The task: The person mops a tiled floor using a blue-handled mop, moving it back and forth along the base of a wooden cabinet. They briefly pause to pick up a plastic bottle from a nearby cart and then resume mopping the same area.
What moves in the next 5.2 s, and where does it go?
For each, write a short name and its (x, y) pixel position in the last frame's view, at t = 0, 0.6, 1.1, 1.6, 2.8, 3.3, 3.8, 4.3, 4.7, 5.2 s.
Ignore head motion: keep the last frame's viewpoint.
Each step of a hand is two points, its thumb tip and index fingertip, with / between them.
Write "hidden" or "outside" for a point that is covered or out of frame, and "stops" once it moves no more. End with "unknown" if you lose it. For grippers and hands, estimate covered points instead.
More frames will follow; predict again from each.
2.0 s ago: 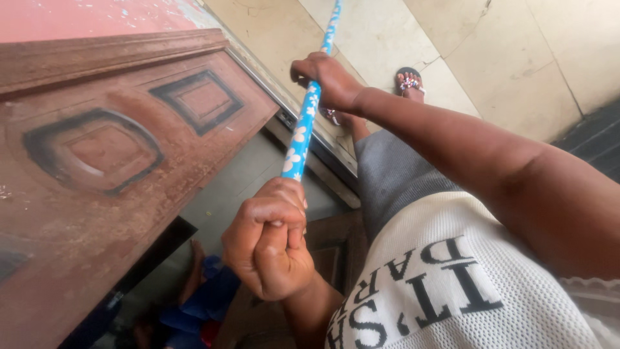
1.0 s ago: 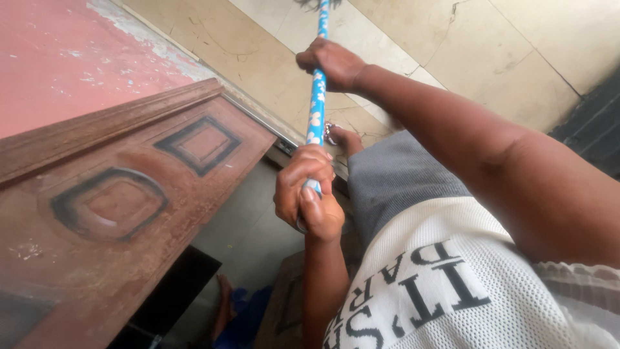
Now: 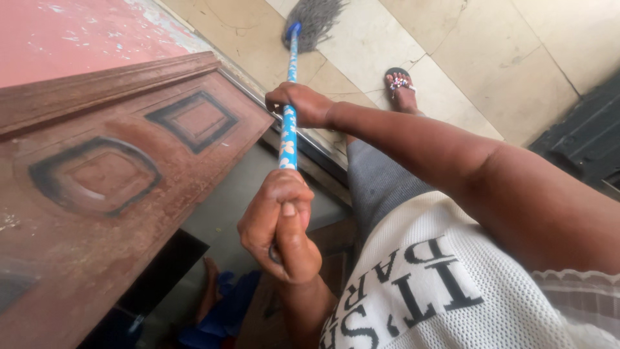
mop with blue floral handle: (290, 115) (319, 76) (378, 31) (300, 93) (342, 72) (289, 113) (358, 51) (344, 56) (311, 76) (325, 68)
left hand: (291, 210)/(304, 194) (282, 200)/(291, 187) (331, 125)/(340, 117) (232, 213)/(244, 198) (284, 183)/(290, 174) (319, 186)/(327, 175) (329, 166)/(337, 156) (310, 172)/(317, 165) (367, 161)/(373, 157) (285, 167)/(294, 159)
right hand: (277, 114)/(273, 109) (311, 69)/(310, 64) (379, 30)/(379, 23) (307, 90)/(296, 82) (344, 66)/(336, 56) (283, 109)/(277, 107) (350, 46)/(345, 38) (340, 46)/(332, 40) (292, 76)/(294, 68) (331, 70)/(314, 55)

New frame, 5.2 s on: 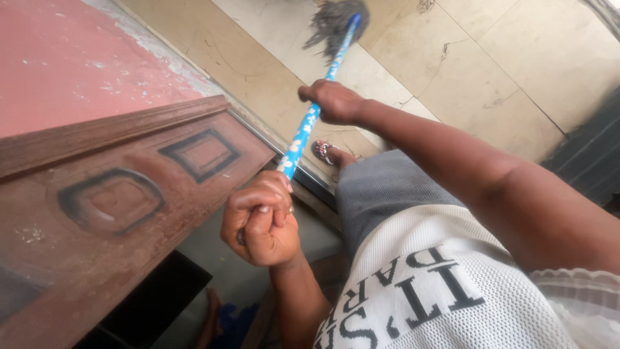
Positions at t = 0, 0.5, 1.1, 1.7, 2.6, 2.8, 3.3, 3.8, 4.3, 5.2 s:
mop with blue floral handle: (312, 114) (352, 53) (298, 138) (308, 127) (292, 154) (298, 144) (362, 94) (275, 161) (302, 131) (247, 193)
left hand: (270, 205)/(276, 199) (326, 149)/(336, 143) (276, 233)/(282, 223) (270, 223)/(275, 218) (291, 225)/(299, 217) (280, 220)/(285, 210) (314, 184)/(319, 179) (266, 261)/(271, 250) (277, 242)/(282, 233) (245, 289)/(248, 281)
right hand: (324, 111)/(308, 100) (356, 55)/(355, 50) (295, 130)/(296, 130) (308, 123)/(304, 117) (287, 154)/(285, 151) (297, 144)/(293, 138) (367, 84)/(362, 82) (274, 154)/(269, 153) (303, 124)/(298, 118) (252, 182)/(250, 180)

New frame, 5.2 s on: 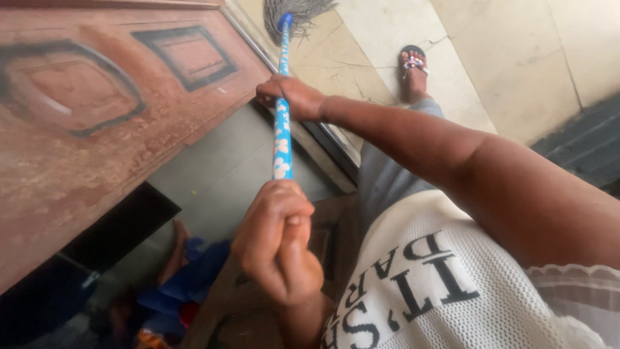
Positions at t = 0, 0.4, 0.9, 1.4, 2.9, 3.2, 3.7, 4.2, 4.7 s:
mop with blue floral handle: (282, 109) (273, 95) (294, 103) (314, 87) (284, 115) (275, 101) (227, 73) (296, 62) (312, 85)
left hand: (299, 216)/(302, 207) (304, 197)/(309, 191) (181, 237)/(182, 227) (216, 225)/(221, 217) (289, 229)/(291, 219) (310, 218)/(323, 216) (224, 225)/(231, 215) (297, 195)/(303, 189) (229, 187)/(233, 189)
right hand: (270, 104)/(269, 101) (262, 90)/(267, 85) (299, 99)/(290, 91) (314, 82)/(307, 73) (278, 107)/(270, 105) (272, 92)/(267, 89) (228, 68)/(237, 57) (295, 45)/(301, 36) (302, 70)/(309, 61)

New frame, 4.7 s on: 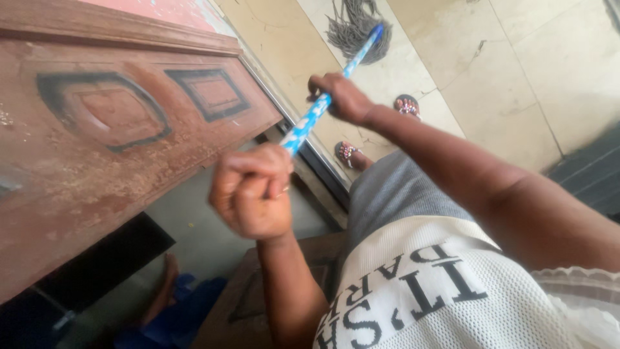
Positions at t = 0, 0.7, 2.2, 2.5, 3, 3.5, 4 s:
mop with blue floral handle: (322, 104) (375, 80) (388, 66) (345, 79) (319, 95) (378, 63) (337, 97)
left hand: (260, 171)/(264, 171) (374, 163)/(383, 165) (297, 125)/(303, 121) (289, 155)/(299, 153) (349, 135)/(358, 133) (334, 131)/(348, 125) (292, 181)/(300, 176)
right hand: (310, 100)/(315, 92) (351, 71)/(360, 68) (389, 71)/(384, 63) (330, 85)/(331, 78) (303, 106)/(300, 102) (369, 72)/(368, 64) (334, 104)/(327, 95)

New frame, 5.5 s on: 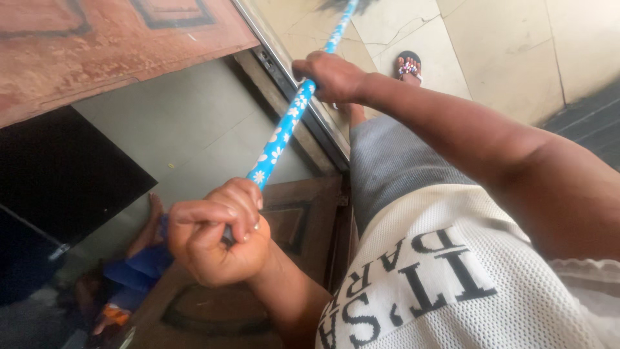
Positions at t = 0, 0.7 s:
mop with blue floral handle: (305, 92) (284, 117)
left hand: (215, 220)/(220, 214) (232, 257)/(242, 254)
right hand: (316, 90)/(303, 79) (274, 111)/(272, 105)

